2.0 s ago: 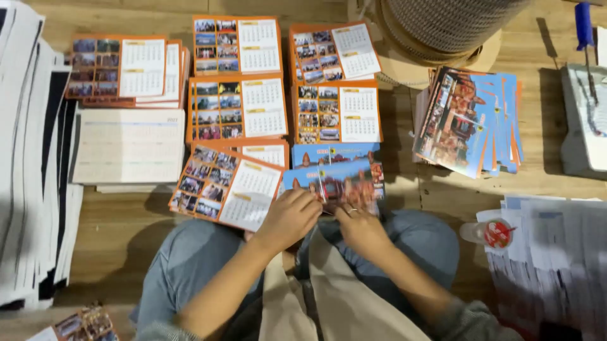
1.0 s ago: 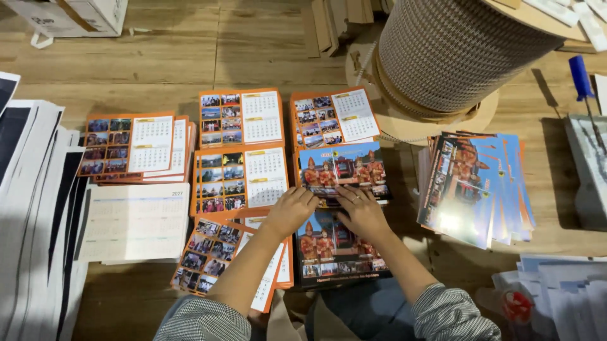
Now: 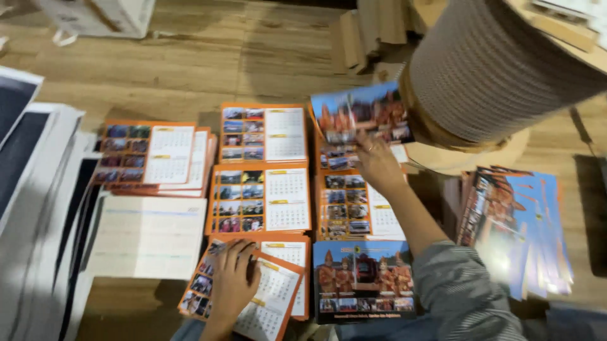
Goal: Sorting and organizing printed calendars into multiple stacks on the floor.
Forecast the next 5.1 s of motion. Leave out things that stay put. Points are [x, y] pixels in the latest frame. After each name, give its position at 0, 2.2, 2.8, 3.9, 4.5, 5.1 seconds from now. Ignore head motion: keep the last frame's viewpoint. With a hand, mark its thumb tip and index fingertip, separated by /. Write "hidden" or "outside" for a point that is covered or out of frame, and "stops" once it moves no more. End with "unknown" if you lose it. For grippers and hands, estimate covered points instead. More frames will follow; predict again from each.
calendar set with blue cover: [360, 116] [251, 266] [243, 298] [267, 200] [286, 196] [284, 205]
left hand: [258, 262]/[254, 246] [193, 251]/[201, 244] [134, 338]/[145, 320] [238, 255]/[227, 238] [238, 252]/[225, 236] [239, 252]/[214, 235]
right hand: [357, 163]/[358, 150] [243, 322]/[239, 303] [250, 338]/outside [267, 228]/[255, 220] [265, 236]/[269, 226] [272, 229]/[276, 226]

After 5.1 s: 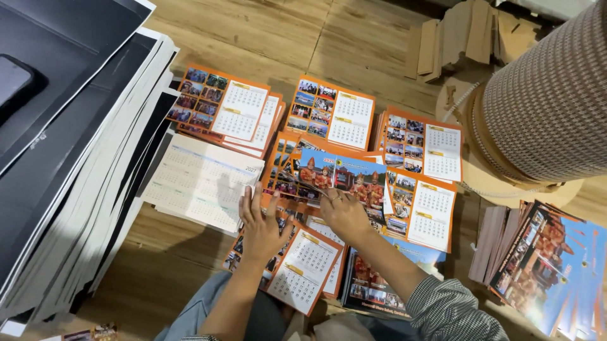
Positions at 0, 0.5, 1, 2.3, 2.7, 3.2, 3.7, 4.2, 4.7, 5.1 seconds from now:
calendar set with blue cover: [341, 184] [338, 188] [379, 45] [353, 122] [346, 125] [321, 82] [264, 117] [265, 117] [260, 116] [222, 174]
left hand: [291, 216]/[279, 192] [287, 212]/[279, 190] [287, 210]/[276, 192] [285, 210]/[273, 188] [284, 212]/[275, 189] [284, 212]/[273, 188] [284, 211]/[271, 187] [282, 210]/[271, 189] [282, 211]/[269, 188] [271, 214]/[266, 211]
right hand: [324, 203]/[328, 202] [319, 211]/[322, 208] [392, 99]/[379, 81] [330, 146]/[334, 141] [335, 137]/[333, 138] [344, 118]/[331, 97] [235, 148]/[250, 143] [250, 152]/[249, 137] [250, 140]/[249, 136] [228, 202]/[228, 196]

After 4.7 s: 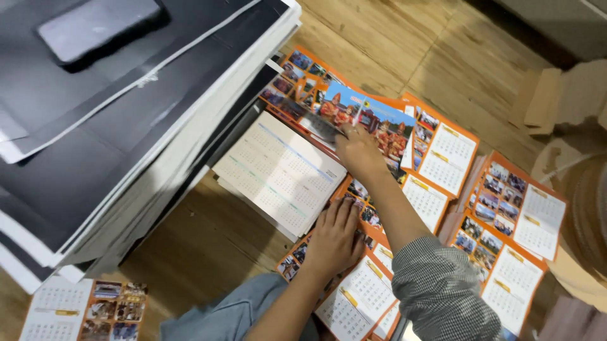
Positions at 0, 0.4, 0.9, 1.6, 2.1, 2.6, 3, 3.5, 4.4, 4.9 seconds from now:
calendar set with blue cover: [358, 123] [310, 175] [305, 185] [307, 183] [347, 199] outside outside outside outside outside
left hand: [363, 236]/[357, 206] [362, 240]/[353, 233] [340, 237]/[335, 223] [344, 243]/[342, 221] [357, 247]/[357, 240] [346, 268]/[369, 276] [345, 298]/[337, 295] outside/[371, 338] outside/[365, 329] outside/[401, 322]
right hand: [339, 145]/[339, 141] [307, 207]/[309, 200] [288, 224]/[292, 223] [290, 222]/[296, 219] [382, 249]/[380, 246] outside outside outside outside outside

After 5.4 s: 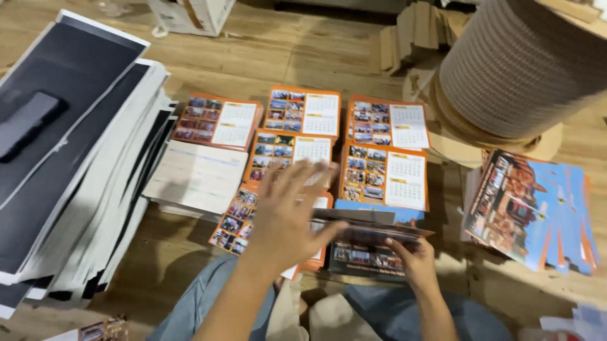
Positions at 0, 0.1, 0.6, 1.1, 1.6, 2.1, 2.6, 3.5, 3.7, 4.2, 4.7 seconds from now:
calendar set with blue cover: [370, 228] [378, 233] [346, 223] [327, 230] [345, 225] [347, 230] [350, 232] [351, 234] [338, 236] [518, 188] [513, 204]
left hand: [348, 224]/[332, 170] [368, 233]/[358, 192] [312, 206]/[311, 193] [252, 207]/[237, 195] [282, 225]/[273, 205] [275, 229]/[284, 228] [308, 252]/[292, 209] [323, 249]/[293, 222] [310, 250]/[282, 230] [301, 241]/[285, 216] [298, 241]/[285, 218]
right hand: [390, 240]/[394, 237] [389, 241]/[393, 239] [379, 245]/[397, 213] [377, 243]/[383, 226] [379, 239]/[393, 218] [379, 237]/[401, 217] [369, 241]/[388, 206] [383, 245]/[391, 242] [378, 242]/[394, 226] [501, 236]/[514, 245] [498, 246]/[492, 248]

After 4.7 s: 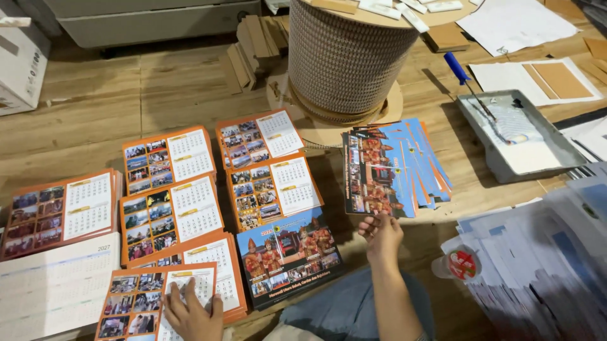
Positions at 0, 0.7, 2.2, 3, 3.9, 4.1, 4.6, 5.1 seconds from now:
calendar set with blue cover: [289, 257] [289, 257] [293, 259] [310, 249] [270, 180] [264, 191] [261, 195] [254, 162]
left hand: [215, 297]/[191, 281] [216, 298]/[194, 282] [223, 306]/[191, 293] [258, 273]/[263, 265] [274, 197]/[278, 192] [271, 221]/[273, 210] [271, 214]/[267, 213] [238, 170]/[240, 167]
right hand: [381, 213]/[378, 217] [370, 205]/[368, 203] [318, 221]/[315, 225] [378, 207]/[372, 208] [294, 218]/[289, 200] [288, 214]/[289, 196] [320, 163]/[319, 172] [328, 162]/[326, 162]

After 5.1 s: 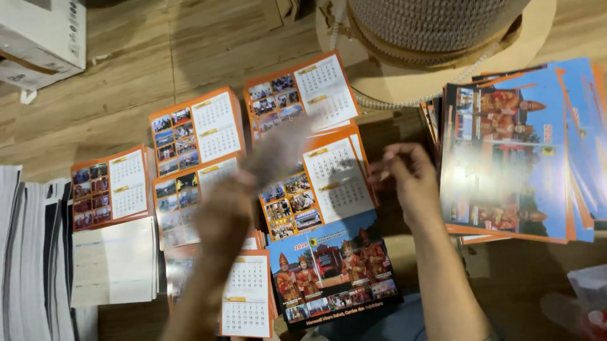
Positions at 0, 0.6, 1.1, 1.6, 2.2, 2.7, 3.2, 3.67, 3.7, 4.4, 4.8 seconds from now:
calendar set with blue cover: [280, 150] [287, 97] [291, 109] [185, 285] [218, 305] [210, 315] [179, 328] [173, 209] [182, 219] [206, 200] [202, 197]
left hand: [246, 178]/[246, 178] [282, 136]/[281, 133] [286, 136]/[280, 132] [187, 317]/[181, 307] outside outside outside [183, 242]/[185, 245] [193, 243]/[194, 246] [240, 237]/[229, 229] [252, 225]/[226, 218]
right hand: [388, 157]/[385, 153] [377, 159]/[370, 160] [383, 158]/[374, 157] [368, 177]/[365, 182] [330, 225]/[330, 220] [325, 228]/[324, 223] [326, 227]/[324, 223] [326, 227]/[322, 225] [326, 227]/[323, 224] [329, 224]/[326, 220] [326, 224]/[321, 220]

